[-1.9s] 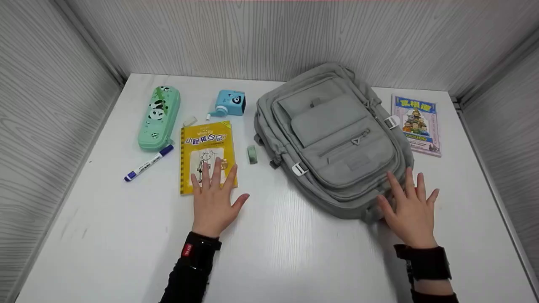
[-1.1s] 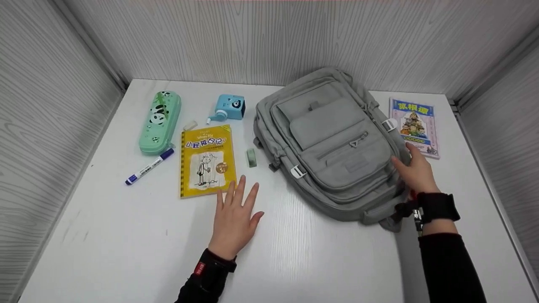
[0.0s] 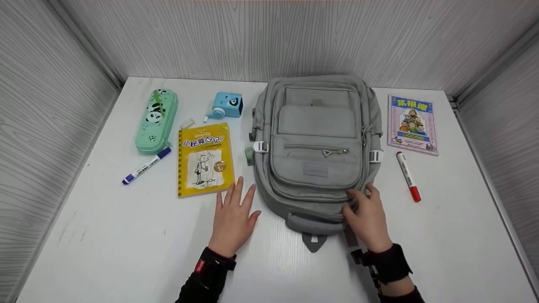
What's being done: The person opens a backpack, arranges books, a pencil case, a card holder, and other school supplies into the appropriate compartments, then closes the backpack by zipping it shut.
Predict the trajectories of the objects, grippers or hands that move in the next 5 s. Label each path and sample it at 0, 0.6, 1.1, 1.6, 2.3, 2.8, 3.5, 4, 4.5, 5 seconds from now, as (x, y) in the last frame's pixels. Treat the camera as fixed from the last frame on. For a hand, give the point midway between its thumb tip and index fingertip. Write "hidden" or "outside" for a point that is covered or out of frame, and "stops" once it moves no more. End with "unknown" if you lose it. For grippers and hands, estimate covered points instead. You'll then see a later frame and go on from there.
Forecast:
left hand: (254, 195) (291, 202) stops
right hand: (346, 195) (376, 164) (381, 148) (377, 150) (383, 160) (373, 147) (379, 150) (380, 151) (383, 153) (386, 170)

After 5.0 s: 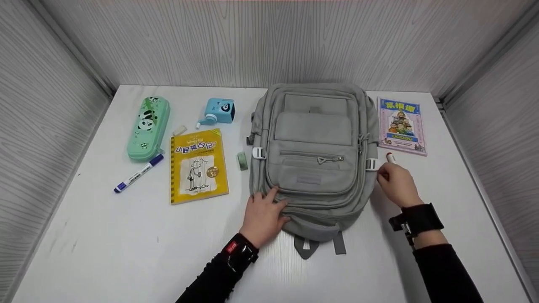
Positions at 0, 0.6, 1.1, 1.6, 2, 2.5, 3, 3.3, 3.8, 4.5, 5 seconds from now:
left hand: (286, 205) (286, 205) (286, 206) (360, 234) (379, 214) (377, 216) (335, 221) (303, 220) (266, 214) stops
right hand: (377, 171) (367, 202) (367, 200) (370, 193) (369, 192) (371, 188) (373, 181) (376, 172) (379, 163) (362, 166) (294, 214)

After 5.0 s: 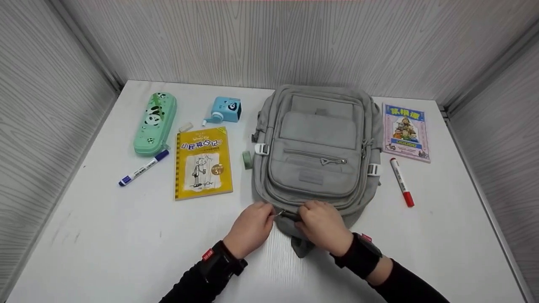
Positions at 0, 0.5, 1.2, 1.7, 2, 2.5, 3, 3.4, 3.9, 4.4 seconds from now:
yellow book: (204, 163) (204, 163) (204, 163) (204, 163) (204, 163) (204, 163) (204, 163) (203, 162) (199, 168) (210, 220)
left hand: (269, 214) (260, 207) (244, 180) (241, 155) (241, 156) (214, 163) (186, 184) (185, 184) (179, 183) (174, 209)
right hand: (297, 214) (307, 219) (332, 226) (334, 230) (332, 230) (334, 221) (339, 189) (342, 156) (341, 142) (343, 141)

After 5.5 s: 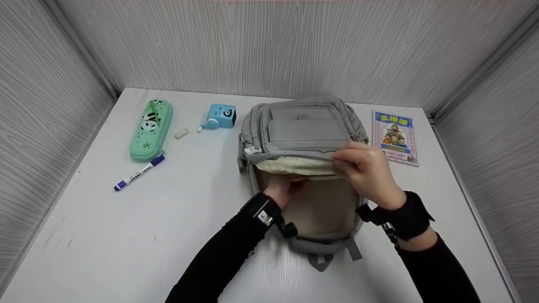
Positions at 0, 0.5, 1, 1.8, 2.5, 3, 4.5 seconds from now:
pink illustrated book: (394, 137) (394, 137) (394, 137) (394, 137) (394, 137) (394, 132) (421, 120)
right hand: (329, 156) (326, 160) (323, 162) (333, 184) (406, 156) (399, 157) (439, 145)

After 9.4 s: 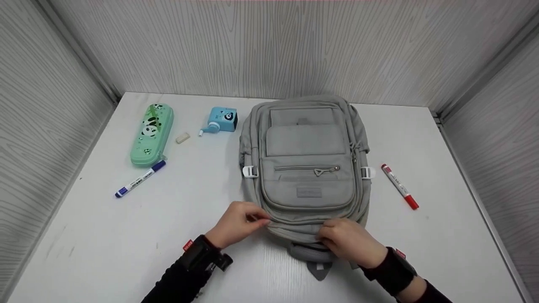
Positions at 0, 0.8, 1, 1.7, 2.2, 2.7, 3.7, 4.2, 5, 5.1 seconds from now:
gray backpack: (305, 173) (306, 174) (305, 174) (305, 174) (305, 173) (305, 173) (293, 158) stops
left hand: (265, 214) (240, 169) (239, 171) (242, 175) (242, 199) (252, 227) (302, 240) (295, 221) (298, 211) (301, 212)
right hand: (316, 236) (314, 239) (311, 240) (309, 232) (308, 228) (309, 227) (345, 190) (319, 219) (312, 231) (311, 230)

